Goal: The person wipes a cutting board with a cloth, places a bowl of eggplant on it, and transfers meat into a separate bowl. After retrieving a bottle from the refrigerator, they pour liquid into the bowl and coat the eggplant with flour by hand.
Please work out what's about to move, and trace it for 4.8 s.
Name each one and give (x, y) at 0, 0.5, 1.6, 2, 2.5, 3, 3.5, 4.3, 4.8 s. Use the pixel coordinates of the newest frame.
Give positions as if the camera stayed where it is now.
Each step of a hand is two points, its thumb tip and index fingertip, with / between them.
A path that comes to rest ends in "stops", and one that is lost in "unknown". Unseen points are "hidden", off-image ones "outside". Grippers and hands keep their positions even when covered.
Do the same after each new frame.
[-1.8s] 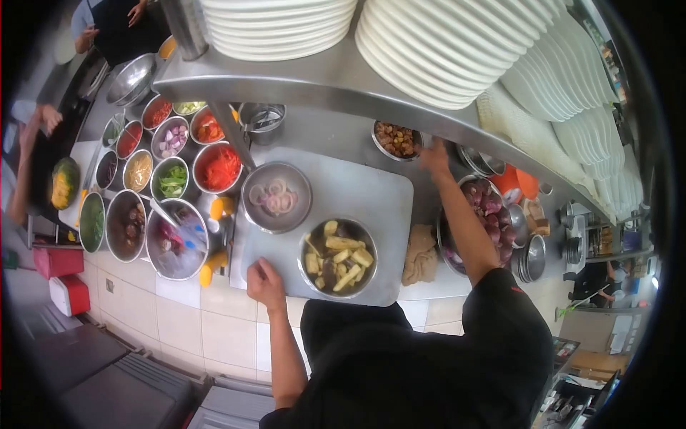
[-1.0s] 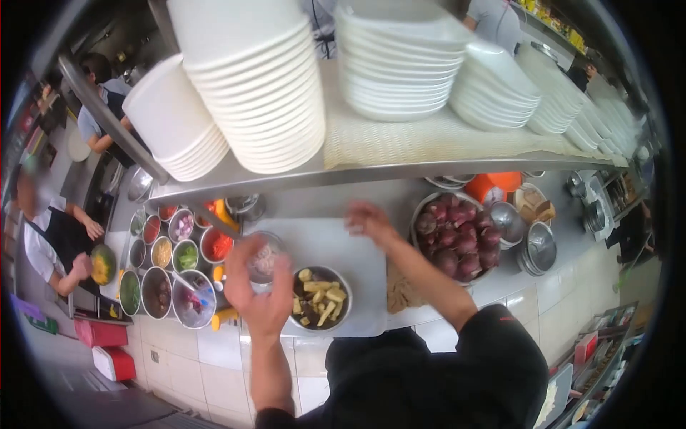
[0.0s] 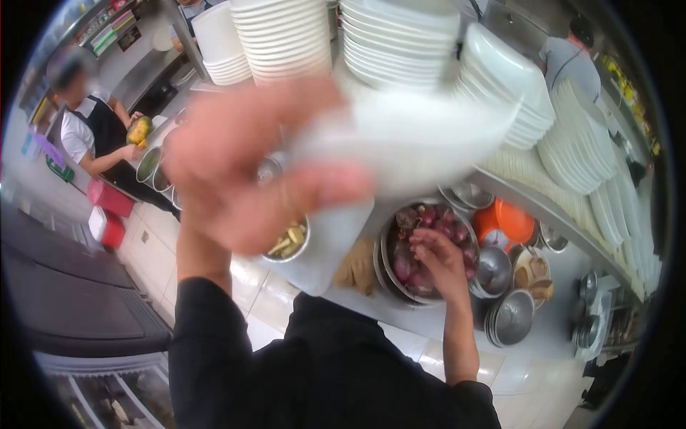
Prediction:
white serving dish: (405, 139) (308, 135) (322, 141) stops
glass refrigerator door: (113, 397) (113, 397) (113, 397) (113, 397) (113, 397) (113, 397) (113, 397) outside outside
left hand: (358, 157)/(354, 110) (322, 153)/(321, 149) (226, 221)/(234, 220) (223, 207)/(214, 205) (222, 207)/(216, 205) (254, 240)/(257, 235) (221, 299)/(227, 304) unknown
right hand: (417, 248)/(416, 230) (362, 128)/(363, 132) (324, 126)/(331, 134) (309, 177)/(323, 167) (305, 175)/(317, 165) (368, 324)/(371, 319) (361, 368)/(367, 356) (323, 359)/(323, 362) (264, 369)/(264, 365)

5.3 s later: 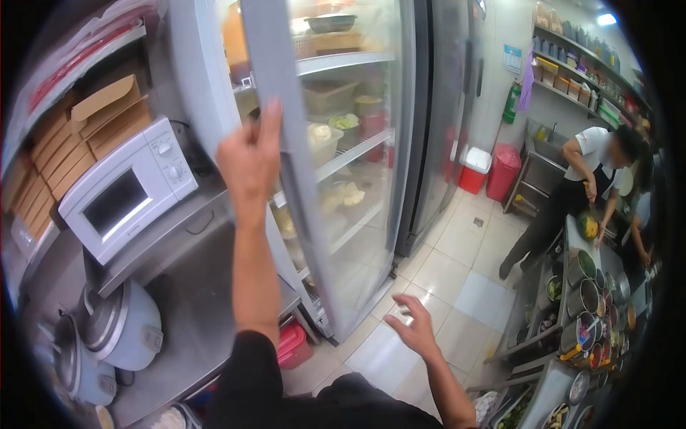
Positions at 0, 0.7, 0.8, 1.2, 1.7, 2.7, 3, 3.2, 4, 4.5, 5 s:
glass refrigerator door: (332, 161) (448, 171) (450, 171) (430, 206) hidden hidden hidden hidden hidden hidden (436, 272)
left hand: (273, 101)/(258, 130) (569, 128)/(566, 109) (567, 132)/(564, 113) (458, 237)/(460, 194) unknown
right hand: (388, 321)/(399, 298) (426, 267)/(461, 260) (427, 268)/(461, 261) (444, 294)/(448, 282) unknown

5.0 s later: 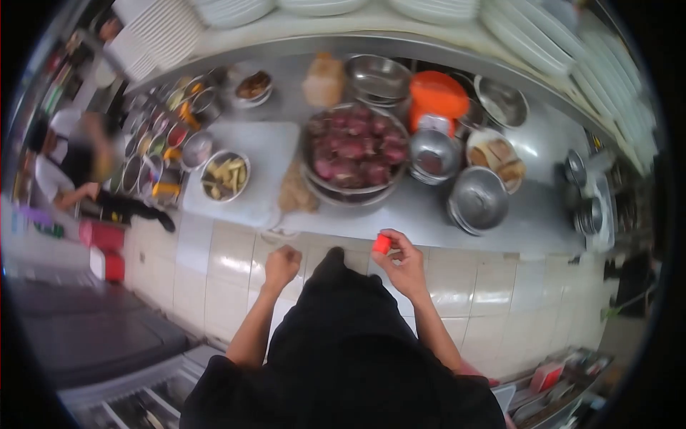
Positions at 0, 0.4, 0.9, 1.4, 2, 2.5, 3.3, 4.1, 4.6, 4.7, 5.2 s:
steel bowl of eggplant pieces: (225, 176) (225, 176) (217, 176) (222, 178) (222, 185) (261, 170) (540, 227) (568, 194) (588, 195) (591, 193) (600, 189)
red bottle cap: (382, 245) (300, 240) (376, 222) (330, 152) hidden hidden hidden hidden hidden hidden hidden
left hand: (298, 252)/(294, 254) (230, 228)/(232, 229) (211, 194)/(220, 193) (214, 195)/(222, 193) (211, 202)/(217, 199) (245, 185)/(244, 183) (538, 227)/(537, 230) (575, 201)/(569, 198) (595, 202)/(591, 202) (598, 198)/(595, 198) (603, 194)/(600, 197)
right hand: (375, 253)/(383, 233) (300, 249)/(298, 230) (369, 223)/(384, 214) (322, 160)/(336, 138) (296, 123)/(297, 119) (368, 144)/(371, 128) (585, 225)/(587, 221) (617, 237)/(617, 237) (606, 219)/(608, 214) (597, 216)/(600, 211) (597, 226)/(595, 222)

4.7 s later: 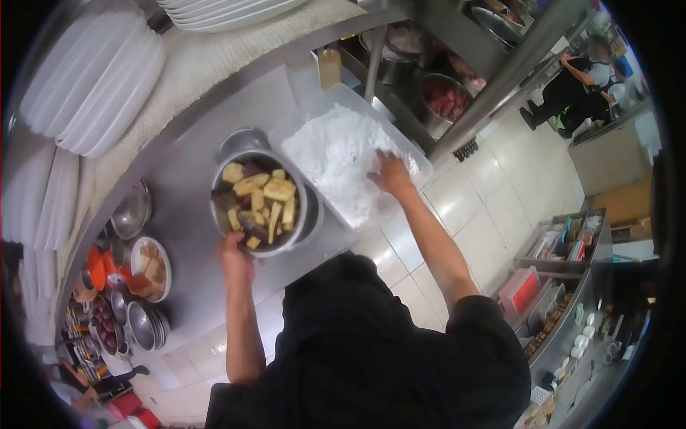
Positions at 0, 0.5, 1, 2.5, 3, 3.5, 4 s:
steel bowl of eggplant pieces: (257, 203) (296, 157) (352, 139) (349, 131) (342, 137) (364, 143) (362, 142)
left hand: (237, 232)/(246, 225) (276, 186)/(283, 189) (332, 163)/(335, 164) (330, 154)/(335, 156) (323, 159)/(328, 161) (343, 165)/(347, 165) (345, 166)/(349, 166)
right hand: (371, 170)/(378, 151) (380, 187)/(375, 180) (365, 115)/(360, 98) (409, 125)/(410, 112) (398, 172)/(394, 163) (382, 110)/(375, 98) (394, 112)/(383, 101)

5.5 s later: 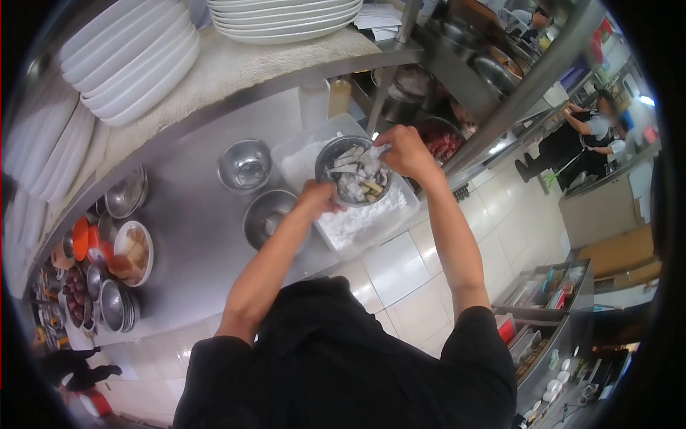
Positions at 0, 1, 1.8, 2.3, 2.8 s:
steel bowl of eggplant pieces: (353, 172) (267, 227) (96, 358) (88, 381) (92, 406)
left hand: (335, 190)/(338, 189) (248, 248)/(257, 244) (104, 373)/(108, 369) (97, 395)/(97, 391) (98, 413)/(99, 410)
right hand: (383, 153)/(378, 138) (260, 233)/(242, 222) (85, 365)/(82, 367) (79, 385)/(79, 390) unknown

